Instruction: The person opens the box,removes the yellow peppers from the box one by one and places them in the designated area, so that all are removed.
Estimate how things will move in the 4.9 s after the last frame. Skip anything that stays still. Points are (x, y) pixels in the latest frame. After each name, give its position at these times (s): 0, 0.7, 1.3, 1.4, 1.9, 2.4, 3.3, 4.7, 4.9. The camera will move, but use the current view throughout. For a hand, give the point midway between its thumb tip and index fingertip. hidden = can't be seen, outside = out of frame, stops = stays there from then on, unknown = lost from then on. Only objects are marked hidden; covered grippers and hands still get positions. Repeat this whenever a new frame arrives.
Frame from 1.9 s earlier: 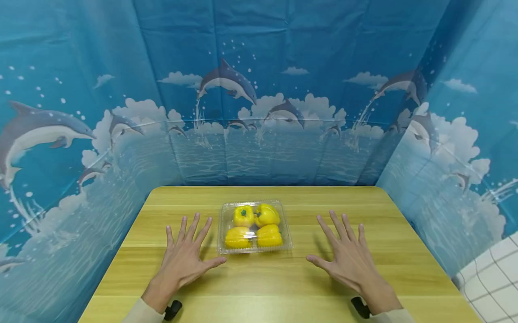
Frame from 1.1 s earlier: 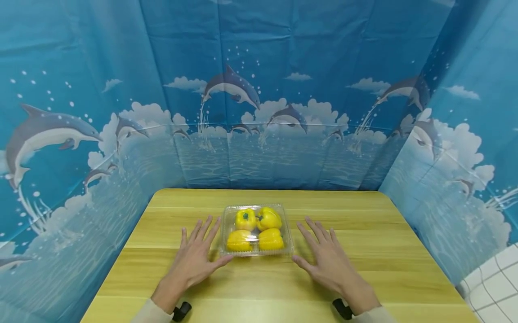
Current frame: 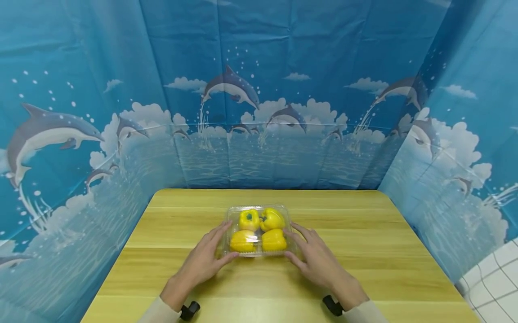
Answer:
clear plastic clamshell box: (258, 231) (269, 237) (277, 239) (277, 239) (277, 239) (277, 239) stops
yellow bell pepper: (249, 220) (260, 225) (267, 227) stops
left hand: (243, 237) (253, 242) (259, 244) (259, 244) (254, 247) (251, 251) (252, 258) (253, 262) (254, 262)
right hand: (291, 242) (302, 248) (310, 252) (311, 252) (306, 248) (289, 251) (259, 258) (255, 268) (255, 268)

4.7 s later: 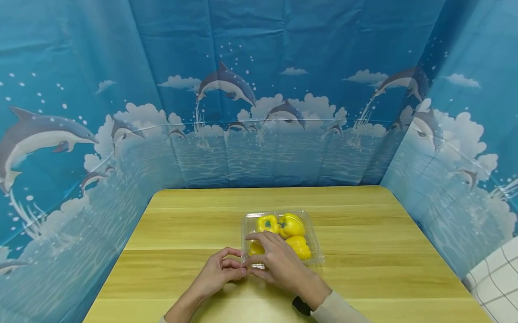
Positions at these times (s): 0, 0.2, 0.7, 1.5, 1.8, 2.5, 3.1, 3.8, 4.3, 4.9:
left hand: (253, 263) (253, 263) (254, 262) (252, 256) (254, 255) (253, 254) (253, 256) (254, 254) (251, 249) (250, 251)
right hand: (254, 268) (255, 268) (255, 268) (256, 269) (256, 269) (258, 268) (257, 265) (255, 264) (260, 259) (283, 250)

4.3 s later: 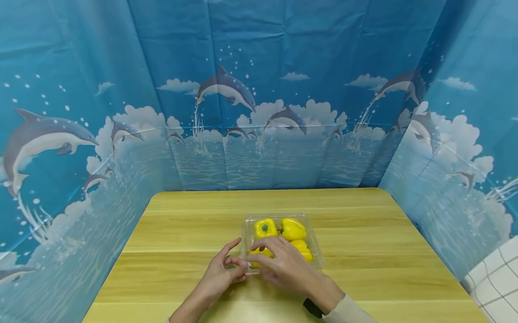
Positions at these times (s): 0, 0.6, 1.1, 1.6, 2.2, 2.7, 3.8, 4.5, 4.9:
clear plastic clamshell box: (280, 242) (277, 243) (276, 242) (276, 242) (276, 242) (278, 242) (276, 234) (277, 230) (277, 230)
right hand: (261, 263) (284, 253) (299, 250) (301, 251) (306, 242) (309, 224) (319, 203) (314, 209) (314, 210)

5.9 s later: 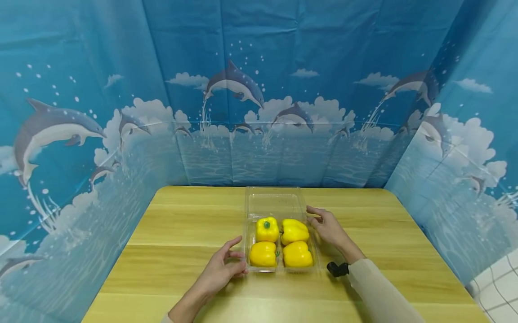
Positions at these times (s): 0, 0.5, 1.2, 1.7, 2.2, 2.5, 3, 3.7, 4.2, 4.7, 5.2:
left hand: (252, 251) (255, 250) (264, 242) (266, 241) unknown
right hand: (315, 213) (314, 212) (314, 213) (314, 213) (309, 212) (304, 211) (299, 212) (281, 222) (274, 225) (271, 229) (269, 229)

